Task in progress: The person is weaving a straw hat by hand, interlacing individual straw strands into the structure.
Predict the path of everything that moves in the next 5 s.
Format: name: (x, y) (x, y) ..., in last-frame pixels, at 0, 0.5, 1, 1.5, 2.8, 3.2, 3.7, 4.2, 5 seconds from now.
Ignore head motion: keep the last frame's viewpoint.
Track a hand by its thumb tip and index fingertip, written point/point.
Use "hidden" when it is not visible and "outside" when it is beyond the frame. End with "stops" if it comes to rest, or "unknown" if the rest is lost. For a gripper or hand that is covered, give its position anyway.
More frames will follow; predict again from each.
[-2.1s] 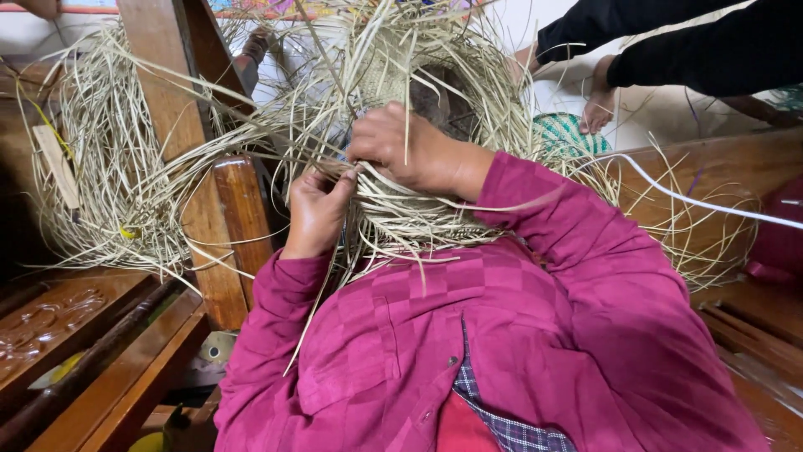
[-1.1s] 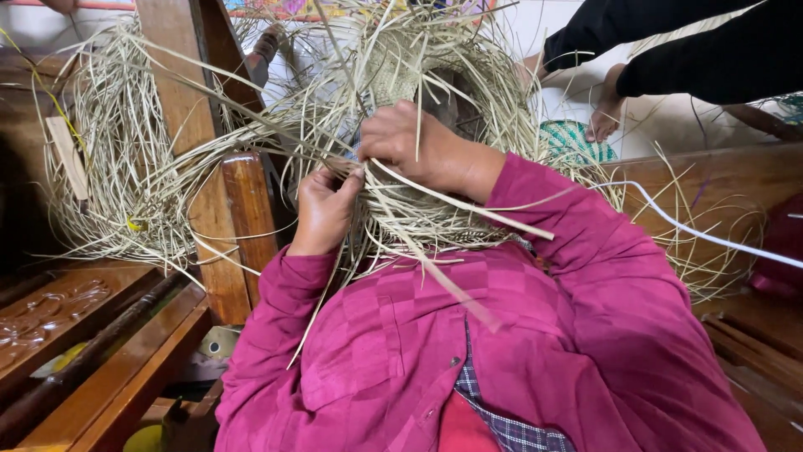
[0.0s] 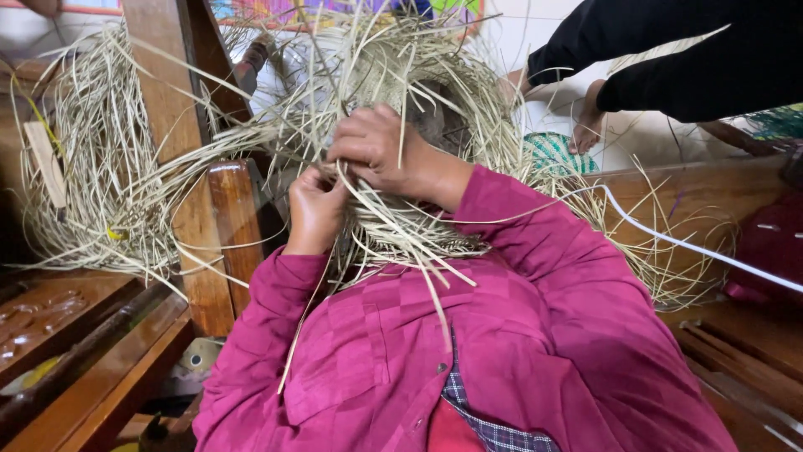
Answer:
left hand: (349, 172)/(348, 176) (349, 167)/(349, 174) (351, 169)/(350, 168) (345, 157)/(349, 171) (335, 196)/(338, 204) (338, 196)/(345, 194) (332, 192)/(339, 198) (342, 191)/(339, 194) (341, 185)/(341, 190)
right hand: (334, 164)/(333, 159) (363, 172)/(357, 167) (331, 167)/(331, 148) (377, 193)/(383, 190) (337, 186)/(336, 185) (346, 203)/(341, 201) (332, 198)/(334, 197) (336, 175)/(335, 183) (338, 177)/(342, 171)

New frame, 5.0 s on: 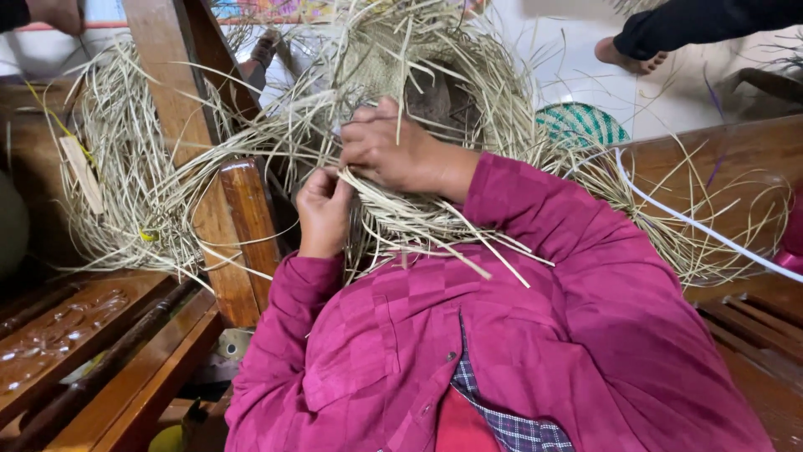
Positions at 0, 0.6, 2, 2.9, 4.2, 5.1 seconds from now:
left hand: (350, 174)/(351, 180) (344, 172)/(348, 175) (357, 180)/(357, 181) (351, 120)/(365, 131) (376, 135)/(369, 142) (364, 137)/(361, 145)
right hand: (344, 166)/(348, 160) (358, 170)/(361, 171) (320, 173)/(330, 159) (402, 182)/(402, 178) (408, 138)/(415, 131) (381, 182)/(372, 161)

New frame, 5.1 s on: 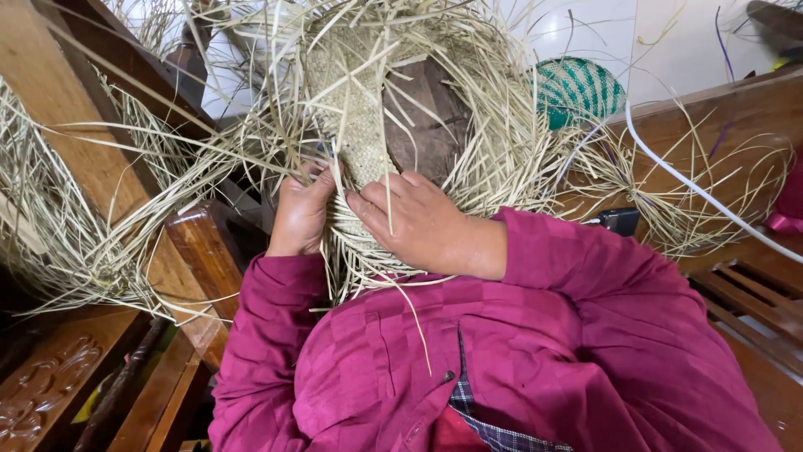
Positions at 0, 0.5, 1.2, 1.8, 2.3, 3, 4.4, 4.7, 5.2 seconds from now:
partly woven straw hat: (408, 136) (399, 136) (398, 143) (392, 149) (393, 150) (393, 145) (401, 154) stops
left hand: (337, 156)/(335, 164) (343, 158)/(342, 163) (351, 161)/(346, 151) (358, 156)/(345, 143) (365, 152)/(348, 142) (349, 146)/(355, 145) (333, 150)/(331, 158) (321, 205)/(320, 214) (324, 215)/(323, 220)
right hand: (365, 225)/(351, 200) (362, 228)/(350, 200) (402, 194)/(401, 188) (453, 175)/(445, 147) (351, 187)/(344, 184) (344, 169)/(343, 163) (286, 332)/(292, 324) (306, 340)/(303, 332) (315, 340)/(309, 333)

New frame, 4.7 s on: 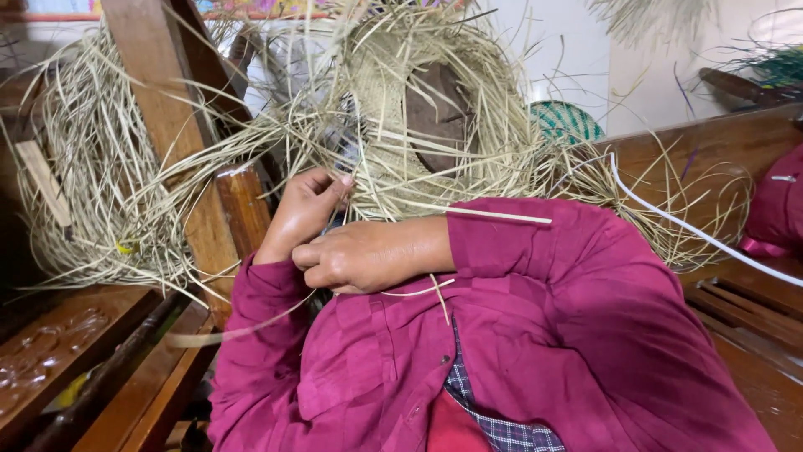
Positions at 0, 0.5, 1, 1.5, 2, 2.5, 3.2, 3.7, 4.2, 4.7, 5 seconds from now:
left hand: (352, 173)/(349, 184) (351, 186)/(349, 193) (345, 201)/(343, 199) (345, 199)/(341, 200) (341, 200)/(347, 201) (342, 198)/(345, 195) (343, 199)/(346, 196) (341, 199)/(344, 195) (344, 203)/(347, 199) (344, 194)/(346, 193) (336, 199)/(337, 198)
right hand: (330, 290)/(329, 281) (337, 293)/(334, 284) (337, 290)/(331, 285) (320, 292)/(296, 292) (422, 158)/(411, 156) (384, 172)/(350, 158) (333, 200)/(340, 188) (342, 193)/(342, 185) (336, 222)/(338, 205) (348, 211)/(353, 201) (313, 203)/(325, 191)

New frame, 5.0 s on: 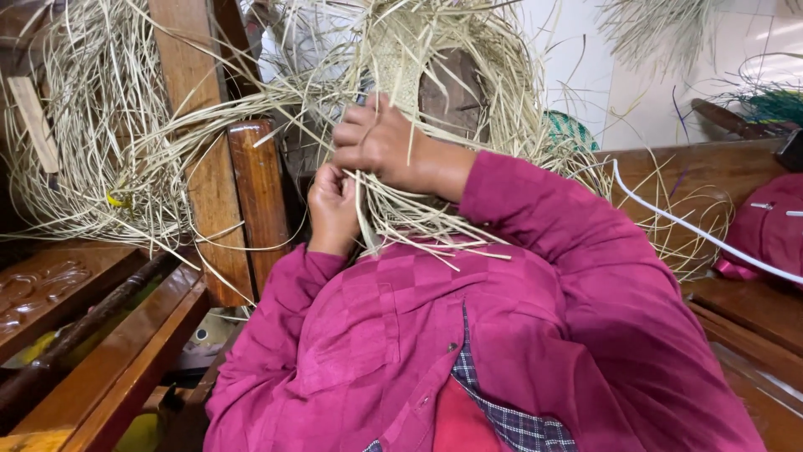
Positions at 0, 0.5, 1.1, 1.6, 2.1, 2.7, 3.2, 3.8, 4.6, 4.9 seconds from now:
left hand: (345, 177)/(347, 175) (354, 169)/(357, 172) (353, 169)/(356, 171) (359, 165)/(361, 168) (358, 166)/(358, 169) (357, 158)/(356, 157) (358, 148)/(355, 156) (367, 136)/(361, 150) (359, 139)/(355, 136) (380, 117)/(374, 120)
right hand: (328, 172)/(340, 163) (349, 165)/(353, 156) (338, 171)/(346, 166) (354, 157)/(356, 154) (347, 165)/(352, 158) (359, 156)/(362, 146) (368, 151)/(372, 150) (361, 127)/(361, 128) (368, 106)/(381, 112) (372, 114)/(377, 122)

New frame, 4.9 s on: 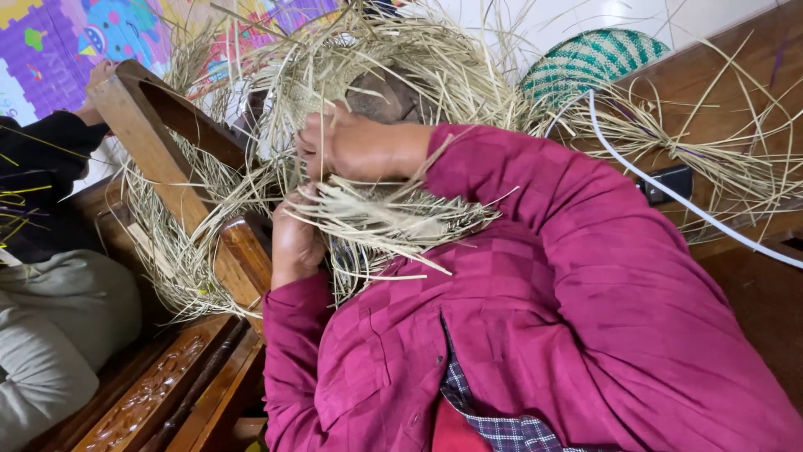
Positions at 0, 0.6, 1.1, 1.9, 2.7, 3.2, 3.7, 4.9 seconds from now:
left hand: (315, 175)/(316, 176) (320, 165)/(322, 174) (326, 175)/(325, 180) (331, 162)/(328, 162) (323, 165)/(322, 164) (326, 160)/(329, 169) (322, 160)/(323, 164) (327, 159)/(324, 164)
right hand: (317, 168)/(328, 171) (298, 161)/(316, 164) (296, 170)/(308, 171) (321, 164)/(334, 163) (322, 160)/(326, 151) (278, 159)/(276, 161) (349, 161)/(344, 153) (343, 172)/(340, 158)

